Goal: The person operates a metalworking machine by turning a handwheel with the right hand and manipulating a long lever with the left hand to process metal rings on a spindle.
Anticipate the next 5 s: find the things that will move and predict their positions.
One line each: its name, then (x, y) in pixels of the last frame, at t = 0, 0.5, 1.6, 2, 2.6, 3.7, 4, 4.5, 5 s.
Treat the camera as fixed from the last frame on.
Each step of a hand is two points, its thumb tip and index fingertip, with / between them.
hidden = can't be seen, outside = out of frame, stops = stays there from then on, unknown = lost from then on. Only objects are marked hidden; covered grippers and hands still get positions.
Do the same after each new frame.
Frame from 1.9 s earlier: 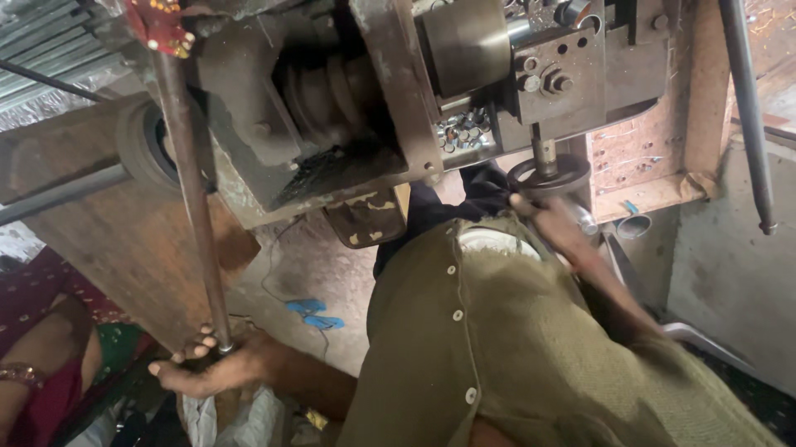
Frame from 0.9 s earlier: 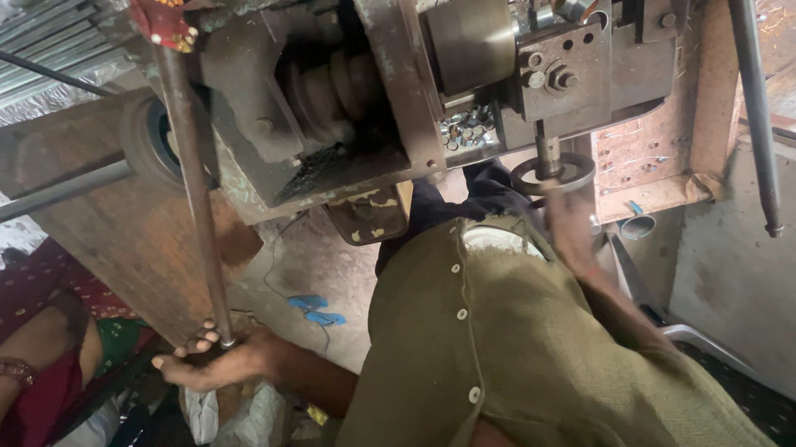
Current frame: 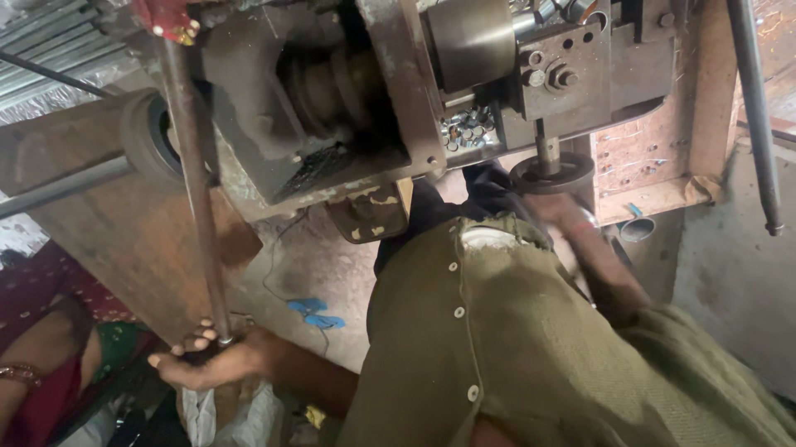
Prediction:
long metal lever: (198, 194) (200, 188) (203, 186) (205, 191) (202, 196) (208, 192) (207, 188) (217, 193) (209, 187)
dark metal handwheel: (551, 171) (555, 173) (558, 177) (554, 178) (554, 179) (558, 177) (559, 178) (558, 177) (559, 185)
left hand: (113, 366)/(155, 351) (150, 356)/(181, 347) (148, 355)/(181, 344) (129, 366)/(136, 338) (133, 366)/(170, 354) (160, 358)/(190, 347) (154, 354)/(186, 343) (181, 332)/(129, 344) (148, 353)/(185, 345)
right hand: (492, 183)/(499, 173) (504, 170)/(509, 179) (471, 157)/(487, 148) (507, 203)/(518, 208) (546, 166)/(543, 160) (598, 138)/(559, 158) (517, 148)/(518, 144) (531, 172)/(518, 167) (522, 153)/(525, 144)

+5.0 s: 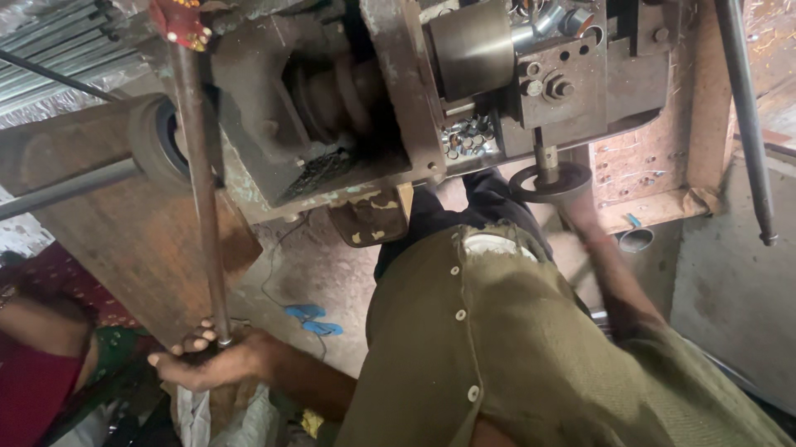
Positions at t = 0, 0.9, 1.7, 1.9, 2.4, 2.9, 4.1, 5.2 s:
left hand: (147, 364)/(184, 355) (154, 372)/(179, 357) (193, 342)/(166, 350) (132, 374)/(165, 360) (134, 376)/(171, 362) (120, 377)/(171, 361) (180, 341)/(150, 349) (160, 343)/(129, 355)
right hand: (512, 152)/(514, 142) (622, 111)/(569, 172) (494, 194)/(501, 172) (504, 156)/(512, 167) (480, 180)/(485, 178) (613, 132)/(559, 163) (515, 175)/(508, 167) (611, 134)/(557, 147)

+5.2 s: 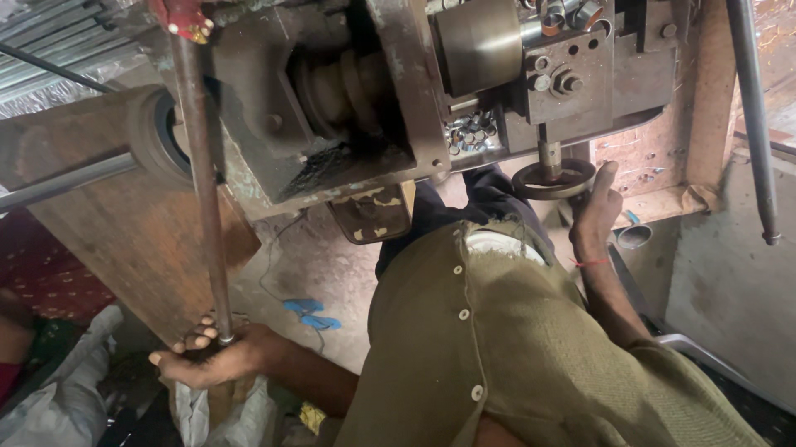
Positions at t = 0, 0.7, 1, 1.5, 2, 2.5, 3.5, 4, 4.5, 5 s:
left hand: (164, 334)/(133, 345) (116, 366)/(158, 348) (123, 365)/(144, 344) (119, 372)/(147, 336) (114, 374)/(158, 344) (128, 364)/(175, 350) (178, 315)/(122, 347) (176, 327)/(148, 345) (123, 361)/(169, 344) (134, 352)/(90, 338)
right hand: (622, 139)/(566, 151) (516, 174)/(519, 167) (506, 204)/(522, 207) (527, 193)/(515, 199) (594, 146)/(557, 191) (628, 127)/(571, 166) (527, 172)/(517, 170) (525, 166)/(529, 142) (631, 151)/(573, 164) (609, 155)/(571, 184)

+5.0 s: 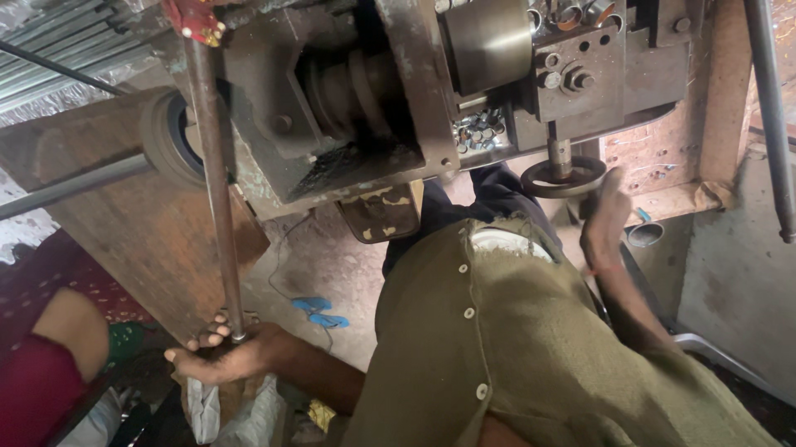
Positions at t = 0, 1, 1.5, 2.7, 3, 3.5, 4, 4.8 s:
left hand: (138, 352)/(95, 338) (130, 358)/(170, 347) (134, 361)/(181, 351) (137, 366)/(177, 351) (194, 326)/(166, 346) (139, 364)/(180, 351) (136, 367)/(174, 351) (131, 369)/(168, 346)
right hand: (615, 153)/(576, 182) (505, 190)/(510, 189) (531, 166)/(528, 169) (572, 179)/(567, 179) (503, 221)/(505, 176) (570, 174)/(557, 174) (613, 160)/(569, 158) (503, 178)/(509, 174)

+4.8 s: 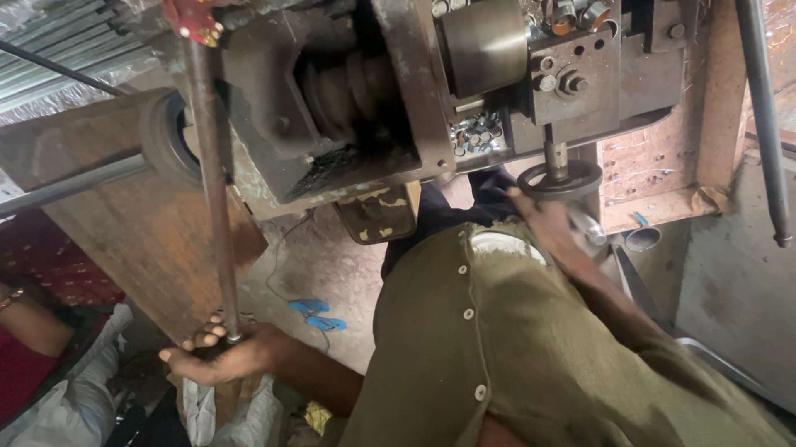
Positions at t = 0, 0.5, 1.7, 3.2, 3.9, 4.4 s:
left hand: (126, 366)/(164, 342) (186, 330)/(159, 334) (128, 363)/(176, 350) (125, 357)/(168, 347) (122, 352)/(166, 335) (131, 357)/(174, 343)
right hand: (500, 176)/(507, 173) (502, 191)/(502, 184) (628, 147)/(574, 151) (517, 185)/(510, 192) (622, 148)/(569, 151) (601, 160)/(567, 165)

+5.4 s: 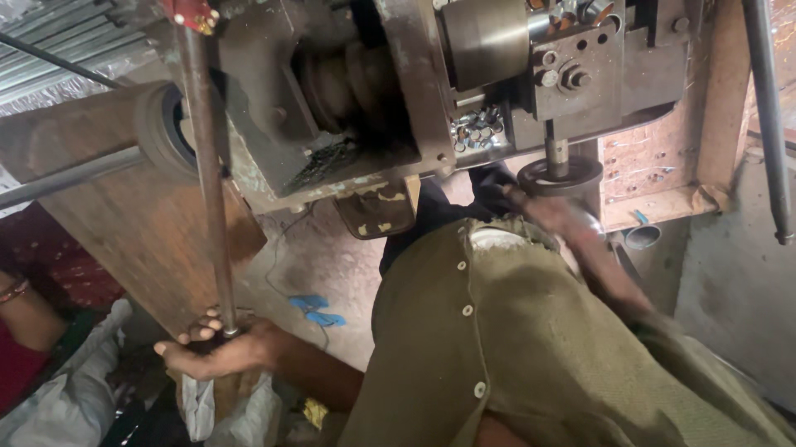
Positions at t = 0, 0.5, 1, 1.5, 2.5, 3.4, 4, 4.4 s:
left hand: (133, 351)/(172, 341) (138, 358)/(177, 345) (132, 356)/(178, 347) (137, 360)/(179, 344) (163, 351)/(195, 342) (166, 353)/(196, 344) (153, 353)/(182, 342) (191, 311)/(136, 338)
right hand: (487, 179)/(504, 158) (516, 161)/(515, 181) (628, 146)/(575, 168) (525, 167)/(523, 184) (528, 172)/(507, 177) (644, 111)/(574, 138) (528, 142)/(520, 146) (521, 178)/(520, 163)

